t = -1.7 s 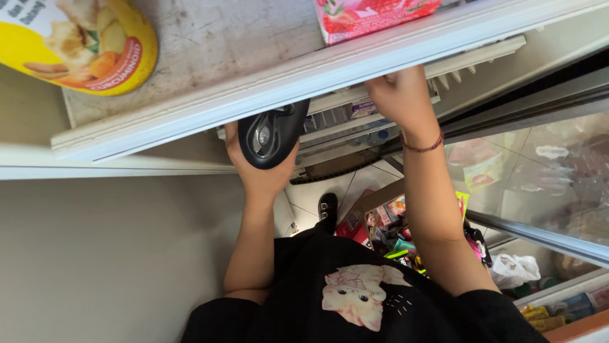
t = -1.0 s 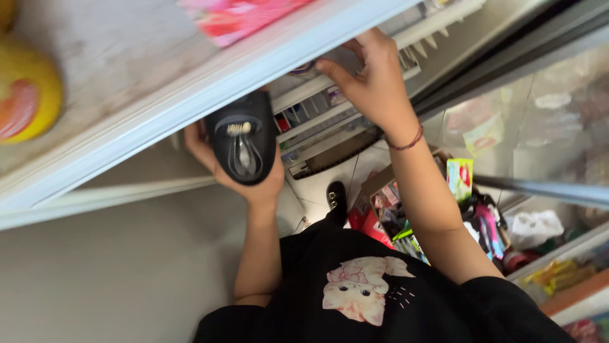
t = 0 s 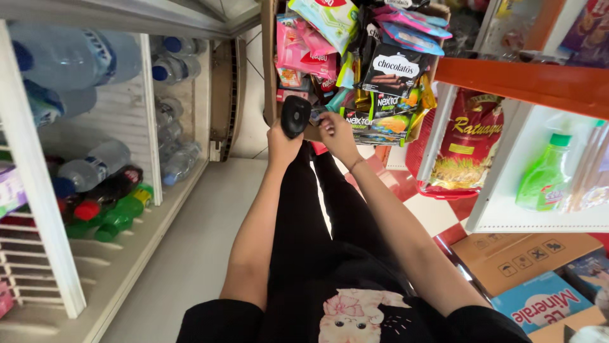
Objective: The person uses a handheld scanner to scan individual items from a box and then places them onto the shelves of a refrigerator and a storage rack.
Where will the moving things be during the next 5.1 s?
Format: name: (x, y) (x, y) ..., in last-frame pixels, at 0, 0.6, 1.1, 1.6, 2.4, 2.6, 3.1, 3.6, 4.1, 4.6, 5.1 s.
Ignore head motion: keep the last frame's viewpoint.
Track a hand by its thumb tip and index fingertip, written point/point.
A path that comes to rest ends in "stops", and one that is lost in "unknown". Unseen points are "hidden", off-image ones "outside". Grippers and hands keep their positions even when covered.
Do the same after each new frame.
black handheld barcode scanner: (295, 115) (285, 101) (282, 117) (354, 181) (339, 186) (253, 204) outside outside (1, 234) (221, 184) (296, 125)
orange Tango Kido drink carton: hidden hidden (310, 93) (386, 92) (390, 104) (323, 69) outside outside outside (64, 169) (64, 169)
left hand: (301, 129)/(294, 119) (297, 113)/(291, 108) (297, 132)/(293, 129) (360, 203)/(355, 182) (350, 215)/(334, 177) (270, 236)/(239, 191) (36, 273)/outside (13, 237)/outside (38, 220)/outside (234, 190)/(209, 175) (305, 137)/(297, 130)
right hand: (322, 126)/(320, 116) (293, 76)/(305, 62) (312, 93)/(315, 83) (409, 107)/(389, 83) (400, 154)/(397, 114) (302, 154)/(296, 108) outside outside outside (232, 148)/(225, 121) (326, 144)/(325, 131)

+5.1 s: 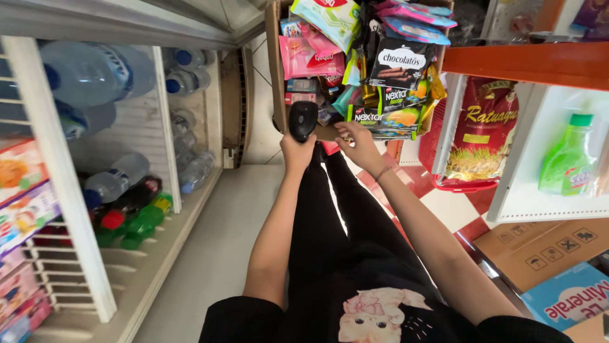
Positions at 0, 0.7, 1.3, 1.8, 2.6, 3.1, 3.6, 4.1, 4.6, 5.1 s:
black handheld barcode scanner: (303, 120) (304, 119) (293, 121) (303, 148) (327, 254) (304, 280) outside (14, 329) (30, 316) (208, 245)
pink strawberry yogurt drink carton: (300, 97) (300, 97) (306, 97) (339, 166) (411, 334) (321, 253) outside outside outside (118, 194)
left hand: (313, 132)/(305, 126) (312, 130)/(307, 127) (304, 134)/(302, 132) (317, 171)/(311, 144) (340, 267)/(327, 251) (314, 299)/(296, 279) (81, 325)/outside (35, 312)/outside (48, 299)/outside (224, 242)/(178, 238)
right hand: (337, 139)/(336, 125) (309, 99)/(318, 103) (304, 101)/(318, 95) (329, 169)/(337, 146) (390, 179)/(357, 141) (335, 187)/(337, 133) (43, 221)/outside outside outside (228, 216)/(220, 186)

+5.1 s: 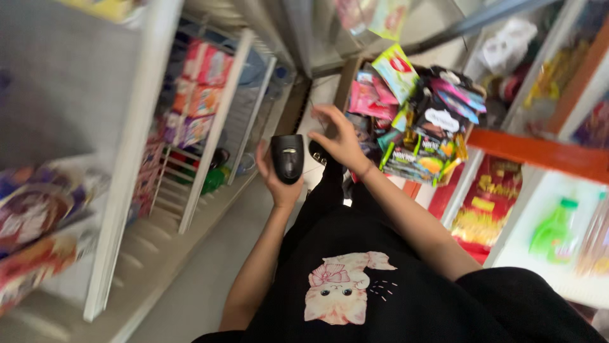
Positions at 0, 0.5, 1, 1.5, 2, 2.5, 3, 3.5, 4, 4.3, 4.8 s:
black handheld barcode scanner: (287, 157) (355, 161) (348, 151) (348, 151) (348, 162) (377, 201) (371, 212) (294, 185) (237, 189) (223, 190) (215, 181)
purple blueberry yogurt drink carton: hidden hidden hidden hidden (384, 156) (399, 160) (398, 170) (340, 148) (286, 130) (257, 84) (241, 86)
left hand: (296, 162)/(273, 143) (357, 170)/(354, 162) (352, 161)/(347, 158) (351, 160)/(348, 155) (355, 174)/(352, 167) (378, 213)/(375, 202) (374, 223)/(370, 210) (309, 190)/(290, 179) (252, 190)/(235, 185) (237, 186)/(220, 185) (230, 178)/(205, 176)
right hand: (310, 136)/(315, 110) (374, 170)/(375, 158) (356, 159)/(355, 156) (354, 150)/(353, 139) (387, 168)/(378, 154) (396, 184)/(396, 154) (392, 203)/(391, 171) (338, 170)/(335, 152) (293, 156)/(266, 129) (235, 123)/(252, 94) (221, 124)/(238, 97)

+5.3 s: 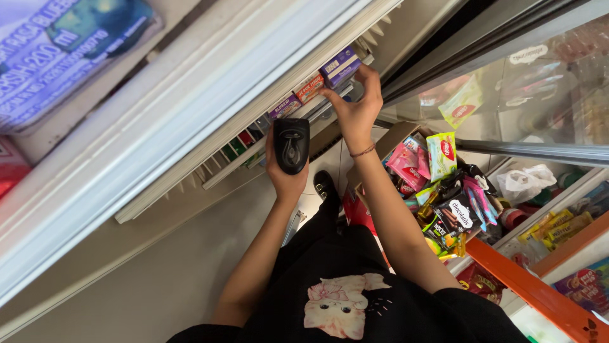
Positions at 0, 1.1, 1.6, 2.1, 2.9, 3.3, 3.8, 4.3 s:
black handheld barcode scanner: (291, 144) (327, 171) (382, 195) (373, 187) (398, 228) (407, 235) (386, 188) (269, 145)
purple blueberry yogurt drink carton: (341, 67) (313, 61) stops
light blue Tango Kido milk carton: (396, 181) (396, 181) (396, 181) (405, 187) (426, 204) (440, 208) (416, 178) (356, 103)
left hand: (305, 147)/(281, 127) (336, 179)/(326, 162) (383, 203)/(381, 194) (375, 197)/(372, 189) (399, 243)/(400, 230) (408, 252)/(409, 235) (396, 205)/(390, 185) (288, 155)/(271, 142)
right hand: (321, 89)/(355, 67) (366, 153)/(392, 134) (380, 212)/(384, 204) (375, 184)/(380, 173) (431, 215)/(421, 194) (446, 225)/(438, 196) (400, 196)/(400, 176) (325, 115)/(363, 93)

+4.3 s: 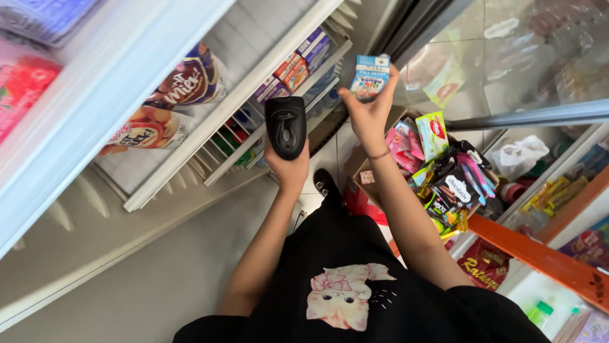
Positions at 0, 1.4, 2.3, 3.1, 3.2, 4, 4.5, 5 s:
black handheld barcode scanner: (285, 126) (271, 110) (271, 106) (266, 115) (268, 116) (289, 122) (349, 165) (373, 169)
orange Tango Kido drink carton: (292, 71) (291, 48) hidden hidden hidden hidden (265, 60) (265, 60)
light blue Tango Kido milk carton: (370, 77) (302, 62) (298, 54) (295, 49) (296, 50) (294, 70) (292, 81) (292, 81)
left hand: (305, 135)/(287, 123) (288, 115)/(267, 96) (286, 107)/(259, 84) (279, 112)/(262, 98) (280, 113)/(262, 97) (297, 123)/(279, 101) (350, 175)/(347, 159) (374, 179)/(371, 172)
right hand: (340, 91)/(377, 64) (292, 83)/(318, 44) (286, 68)/(307, 40) (276, 77)/(265, 68) (276, 78)/(270, 71) (294, 86)/(285, 60) (387, 191)/(391, 178) (378, 193)/(379, 186)

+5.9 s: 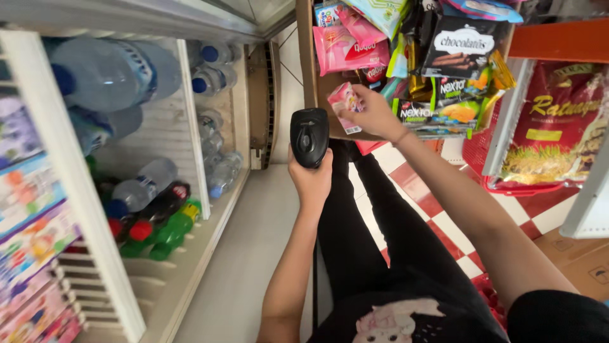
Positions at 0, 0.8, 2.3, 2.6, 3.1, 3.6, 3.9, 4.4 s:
black handheld barcode scanner: (309, 136) (426, 299) outside outside outside outside outside (283, 217)
small pink cartoon milk carton: (347, 107) (494, 169) outside outside outside outside outside outside
left hand: (328, 149)/(315, 141) (441, 329)/(427, 303) outside outside unknown
right hand: (338, 113)/(344, 96) (475, 154)/(472, 109) outside unknown

